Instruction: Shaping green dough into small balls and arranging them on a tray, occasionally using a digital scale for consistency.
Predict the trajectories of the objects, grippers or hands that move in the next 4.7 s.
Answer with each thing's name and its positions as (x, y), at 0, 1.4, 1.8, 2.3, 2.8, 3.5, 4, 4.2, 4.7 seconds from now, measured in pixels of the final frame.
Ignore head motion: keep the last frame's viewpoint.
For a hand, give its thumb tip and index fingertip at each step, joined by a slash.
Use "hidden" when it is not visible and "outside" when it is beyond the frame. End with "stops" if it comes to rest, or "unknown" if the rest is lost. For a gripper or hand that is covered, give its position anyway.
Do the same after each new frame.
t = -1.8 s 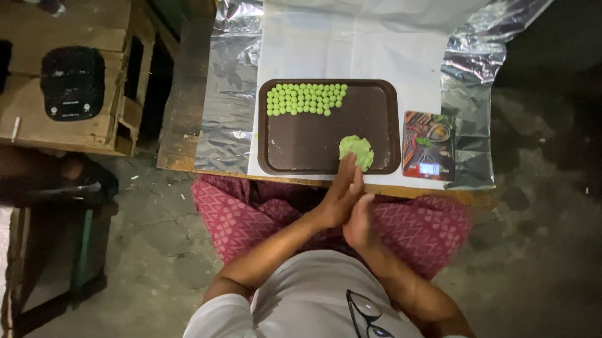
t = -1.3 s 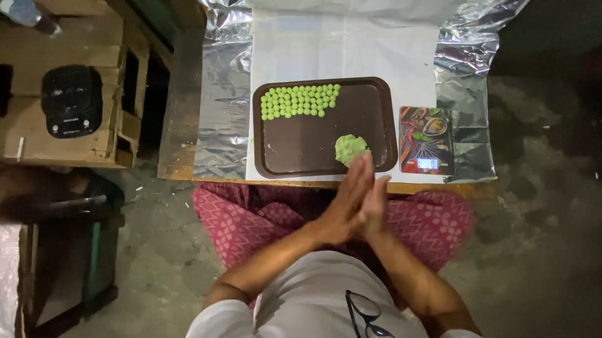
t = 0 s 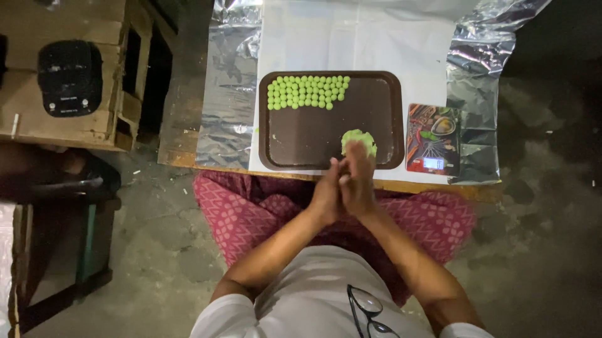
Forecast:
small piece of green dough: hidden hidden hidden hidden hidden (355, 153) (355, 163) (355, 166) (359, 148)
left hand: (335, 158)/(349, 155) (320, 171)/(318, 157) (322, 173)/(319, 157) (349, 170)/(343, 143) (348, 169)/(337, 141) (353, 163)/(347, 145) (353, 170)/(353, 161) (352, 171)/(355, 164) (339, 155)/(336, 149)
right hand: (342, 180)/(345, 145) (360, 109)/(358, 108) (344, 153)/(356, 142) (347, 147)/(352, 146) (347, 151)/(347, 142) (360, 155)/(360, 149) (355, 165)/(357, 163) (353, 168)/(355, 165) (357, 149)/(361, 148)

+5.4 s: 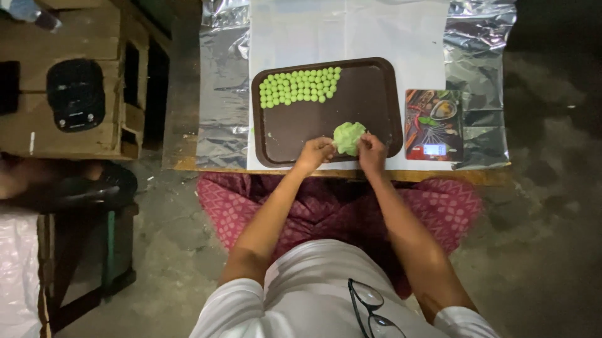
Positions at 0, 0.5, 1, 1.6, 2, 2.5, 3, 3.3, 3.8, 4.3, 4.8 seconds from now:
small piece of green dough: (358, 142) (352, 155) (395, 139) (423, 130) (423, 130) (423, 130) (423, 130) (413, 126) (338, 154) (336, 164) (330, 160)
left hand: (333, 148)/(335, 148) (351, 156)/(351, 151) (339, 155)/(337, 149) (320, 167)/(319, 162) (322, 170)/(323, 170) (322, 170)/(321, 174) (321, 169)/(321, 172) (322, 168)/(322, 168) (338, 170)/(338, 154) (335, 173)/(339, 163) (329, 160)/(336, 156)
right hand: (358, 143)/(360, 138) (353, 158)/(354, 151) (399, 145)/(399, 142) (473, 160)/(473, 153) (489, 161)/(493, 158) (481, 158)/(484, 154) (431, 128)/(439, 125) (415, 129)/(418, 130) (345, 159)/(345, 160) (340, 162)/(339, 151) (331, 171)/(333, 158)

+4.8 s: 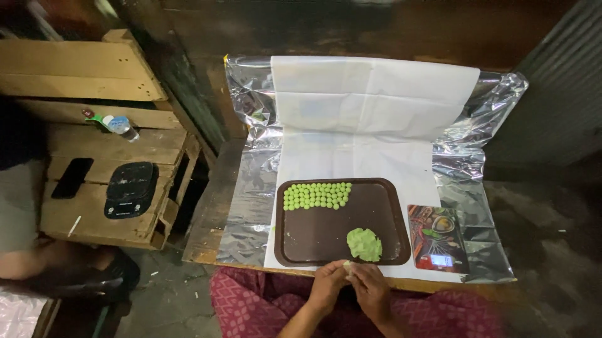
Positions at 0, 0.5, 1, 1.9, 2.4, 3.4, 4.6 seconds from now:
right hand: (348, 279)/(350, 265) (353, 269)/(357, 267) (370, 266)/(365, 264) (357, 264)/(356, 254) (355, 277)/(351, 266) (350, 272)/(348, 268) (359, 270)/(359, 269)

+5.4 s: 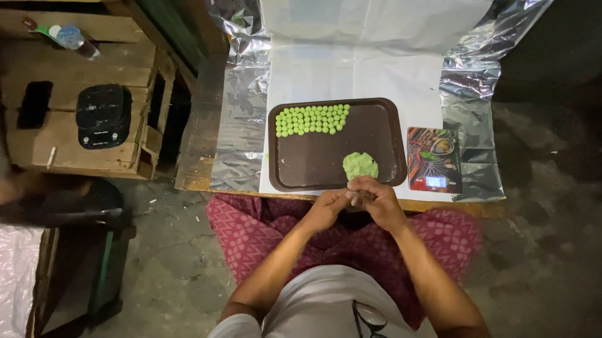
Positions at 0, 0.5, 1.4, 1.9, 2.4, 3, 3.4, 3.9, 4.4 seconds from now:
small piece of green dough: (354, 194) (351, 195) (348, 204) (353, 207) (347, 207) (348, 203) (348, 194) hidden hidden
left hand: (350, 193)/(361, 199) (346, 185)/(358, 199) (344, 192)/(357, 207) (351, 199)/(354, 213) (345, 193)/(352, 206) (345, 191)/(355, 199) (352, 197)/(353, 184) (346, 194)/(352, 197) (350, 200)/(361, 195)
right hand: (349, 200)/(349, 190) (352, 194)/(349, 185) (349, 202)/(349, 194) (351, 205)/(353, 203) (348, 202)/(348, 194) (349, 202)/(349, 196) (348, 205)/(349, 193) (351, 197)/(350, 189) (351, 201)/(351, 198)

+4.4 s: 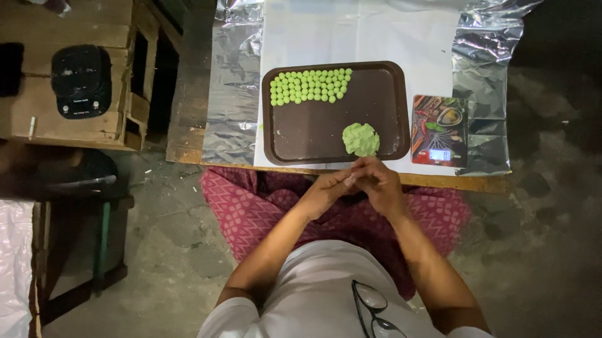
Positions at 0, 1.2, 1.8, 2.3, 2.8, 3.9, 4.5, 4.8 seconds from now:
left hand: (351, 178)/(362, 173) (350, 178)/(361, 181) (351, 173)/(362, 181) (349, 173)/(359, 181) (349, 173)/(357, 184) (348, 185)/(357, 179) (341, 174)/(344, 141) (341, 165)/(340, 128)
right hand: (351, 179)/(351, 175) (354, 179)/(355, 174) (352, 181)/(354, 171) (348, 186)/(351, 174) (345, 183)/(352, 170) (346, 190)/(347, 176) (360, 167)/(362, 118) (367, 176)/(353, 135)

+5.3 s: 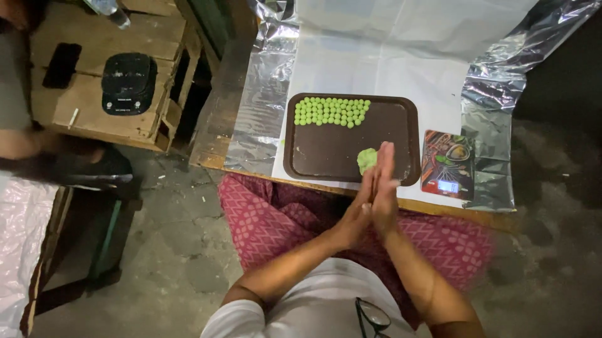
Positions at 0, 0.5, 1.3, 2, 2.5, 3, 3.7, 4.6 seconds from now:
left hand: (366, 198)/(368, 162) (372, 213)/(377, 165) (379, 209)/(377, 169) (373, 217)/(374, 175) (377, 212)/(376, 172) (367, 200)/(362, 166) (376, 215)/(376, 172) (347, 189)/(351, 173)
right hand: (396, 182)/(388, 145) (380, 180)/(376, 164) (364, 201)/(372, 169) (395, 181)/(380, 161) (389, 183)/(368, 168) (372, 202)/(358, 186) (389, 186)/(373, 166) (351, 210)/(347, 179)

